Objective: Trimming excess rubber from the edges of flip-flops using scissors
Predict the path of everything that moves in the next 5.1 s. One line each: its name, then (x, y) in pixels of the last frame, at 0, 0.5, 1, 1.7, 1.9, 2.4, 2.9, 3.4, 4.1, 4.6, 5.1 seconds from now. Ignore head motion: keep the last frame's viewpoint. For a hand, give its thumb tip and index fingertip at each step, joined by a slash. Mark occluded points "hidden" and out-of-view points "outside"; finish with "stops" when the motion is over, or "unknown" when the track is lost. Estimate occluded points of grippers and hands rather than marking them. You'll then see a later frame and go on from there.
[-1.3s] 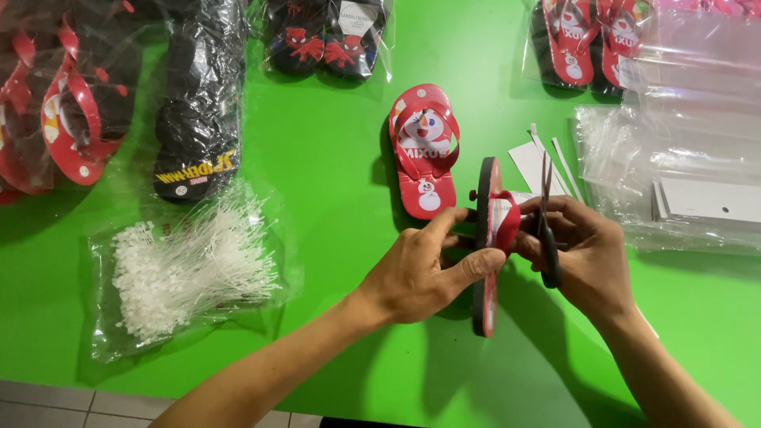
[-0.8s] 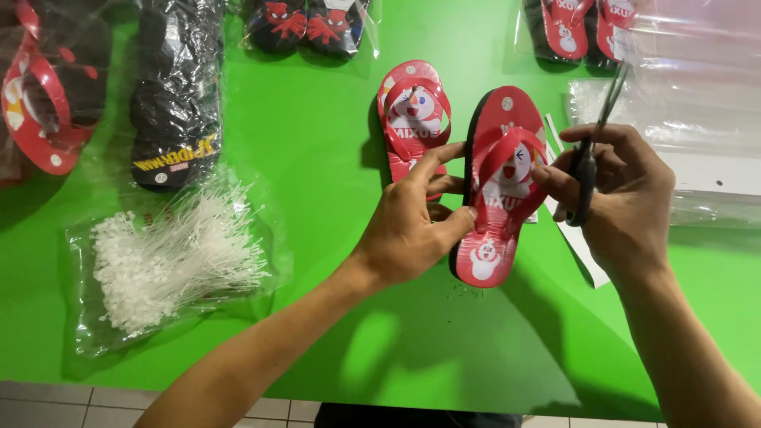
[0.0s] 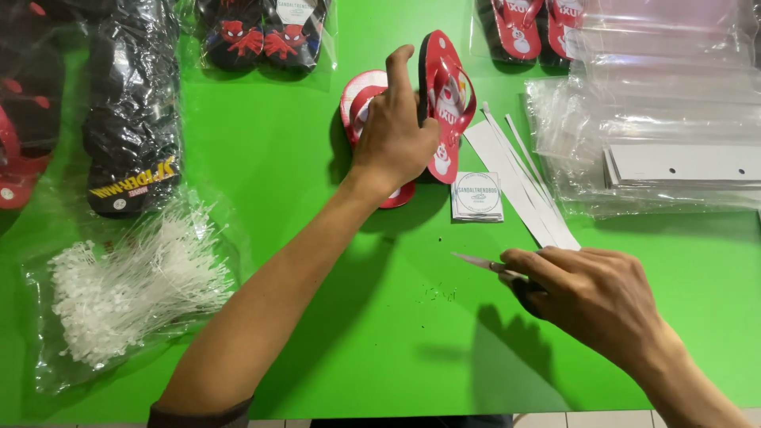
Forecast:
red Mixue flip-flop: (446, 107) (423, 98) stops
red Mixue flip-flop: (366, 119) (364, 115) (365, 148) (437, 189) (434, 194) (409, 177) (395, 157) (380, 159) (392, 167) (394, 172) (393, 177)
black-handled scissors: (509, 272) (515, 271) (524, 246) (509, 232) (510, 237) (524, 237) (494, 279) (463, 295) (474, 301) stops
left hand: (422, 122)/(412, 59) (407, 139)/(400, 106) (345, 144)/(336, 145) (411, 242)/(406, 213) (419, 262)/(428, 249) (411, 255)/(416, 247) (390, 244)/(395, 232) (394, 252)/(394, 231) (398, 249)/(394, 238) (406, 257)/(401, 253) (406, 257)/(398, 257)
right hand: (520, 284)/(506, 257) (506, 296)/(501, 262) (502, 279)/(497, 233) (468, 261)/(466, 235) (474, 263)/(477, 248) (492, 270)/(496, 225) (472, 314)/(470, 273) (457, 333)/(447, 306) (460, 334)/(456, 314) (444, 336)/(471, 288) (446, 332)/(476, 288)

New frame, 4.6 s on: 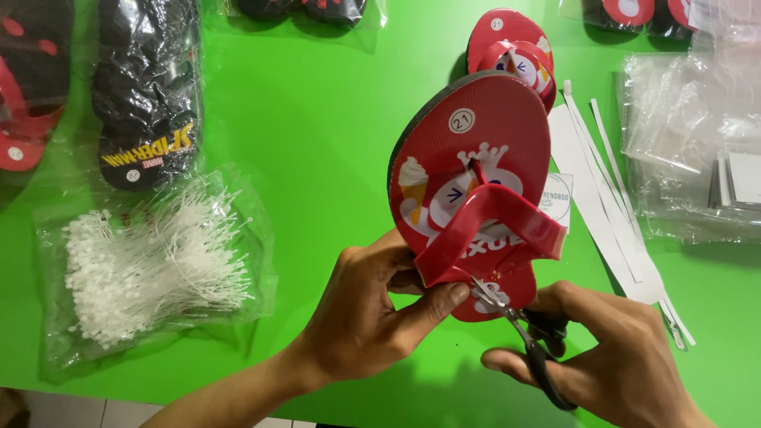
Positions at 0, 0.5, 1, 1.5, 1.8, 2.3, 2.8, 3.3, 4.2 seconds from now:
red Mixue flip-flop: (476, 200) (471, 205) (484, 217) (470, 208) (463, 210) (460, 201) (460, 201) (457, 203) (453, 199)
black-handled scissors: (526, 333) (528, 332) (549, 344) (529, 335) (526, 329) (523, 314) stops
left hand: (465, 291)/(457, 281) (464, 290)/(452, 285) (464, 291)/(460, 259) (466, 291)/(456, 289) (468, 292)/(453, 297) (473, 290)/(464, 274) (472, 288)/(460, 280) (474, 289)/(463, 279) (472, 283)/(456, 284)
right hand: (489, 370)/(528, 318) (491, 363)/(534, 317) (528, 390)/(539, 350) (493, 367)/(518, 306) (490, 353)/(528, 303) (490, 319)/(540, 310) (486, 323)/(526, 302) (485, 319)/(523, 297) (490, 309)/(522, 302)

